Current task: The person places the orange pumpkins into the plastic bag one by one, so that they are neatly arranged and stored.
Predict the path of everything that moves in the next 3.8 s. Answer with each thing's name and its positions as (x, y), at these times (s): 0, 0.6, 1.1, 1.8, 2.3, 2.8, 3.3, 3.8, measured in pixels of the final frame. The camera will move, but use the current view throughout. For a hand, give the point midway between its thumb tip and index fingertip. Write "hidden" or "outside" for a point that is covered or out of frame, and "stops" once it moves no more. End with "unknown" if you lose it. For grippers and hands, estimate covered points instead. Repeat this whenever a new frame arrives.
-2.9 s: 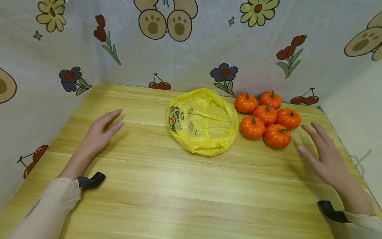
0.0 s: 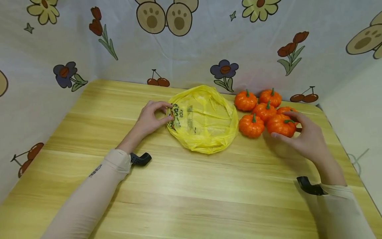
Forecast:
small orange pumpkin: (281, 126) (268, 107) (236, 96) (207, 92) (202, 97) stops
right hand: (281, 124) (269, 104) (236, 93) (207, 91) (203, 96) (202, 92) (212, 90) (246, 90)

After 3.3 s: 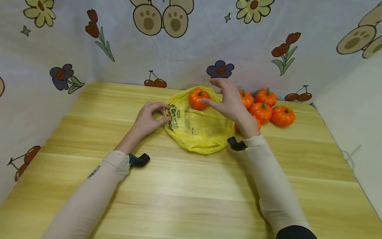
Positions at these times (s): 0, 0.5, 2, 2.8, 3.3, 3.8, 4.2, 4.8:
small orange pumpkin: (282, 116) (282, 116) (283, 115) (287, 111) (285, 105) (270, 101) (251, 98) (212, 96)
right hand: (209, 90) (241, 89) (286, 112) (290, 108) (287, 102) (272, 99) (252, 95) (214, 94)

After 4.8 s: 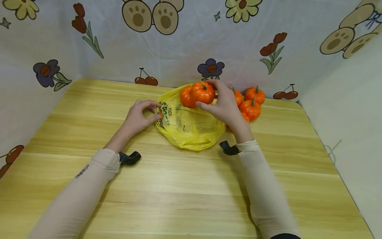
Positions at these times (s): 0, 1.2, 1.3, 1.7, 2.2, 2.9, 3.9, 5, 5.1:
small orange pumpkin: (202, 94) (168, 100) (167, 101) (167, 103) stops
right hand: (204, 92) (170, 99) (170, 100) (169, 101) (169, 101) (173, 91) (245, 90) (257, 107) (256, 108)

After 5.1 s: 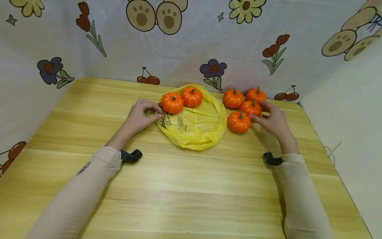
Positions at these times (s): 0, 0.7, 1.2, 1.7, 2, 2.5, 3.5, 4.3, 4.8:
small orange pumpkin: (251, 109) (252, 110) (257, 105) (254, 98) (237, 100) (205, 105) (172, 116) (173, 121) (174, 121)
right hand: (257, 109) (258, 110) (264, 106) (261, 98) (244, 100) (211, 104) (177, 115) (178, 121) (182, 117)

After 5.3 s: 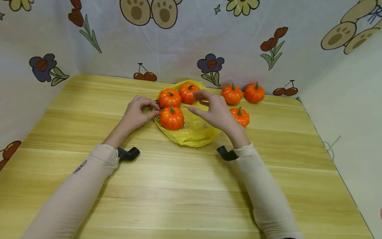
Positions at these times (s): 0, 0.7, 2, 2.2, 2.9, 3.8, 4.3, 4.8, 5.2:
small orange pumpkin: (240, 118) (240, 118) (237, 118) (238, 117) (237, 111) (193, 105) (190, 107) stops
right hand: (193, 102) (240, 99) (242, 119) (243, 117) (241, 112) (197, 105) (194, 108) stops

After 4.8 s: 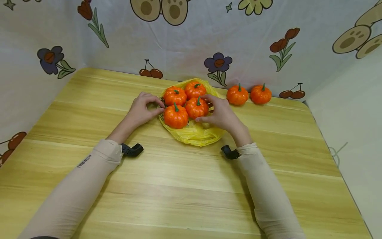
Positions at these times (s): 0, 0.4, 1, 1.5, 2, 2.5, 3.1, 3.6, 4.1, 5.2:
right hand: (200, 109) (201, 108) (228, 89) (271, 87) (275, 90) (269, 90) (264, 91) (264, 91) (264, 89) (267, 98)

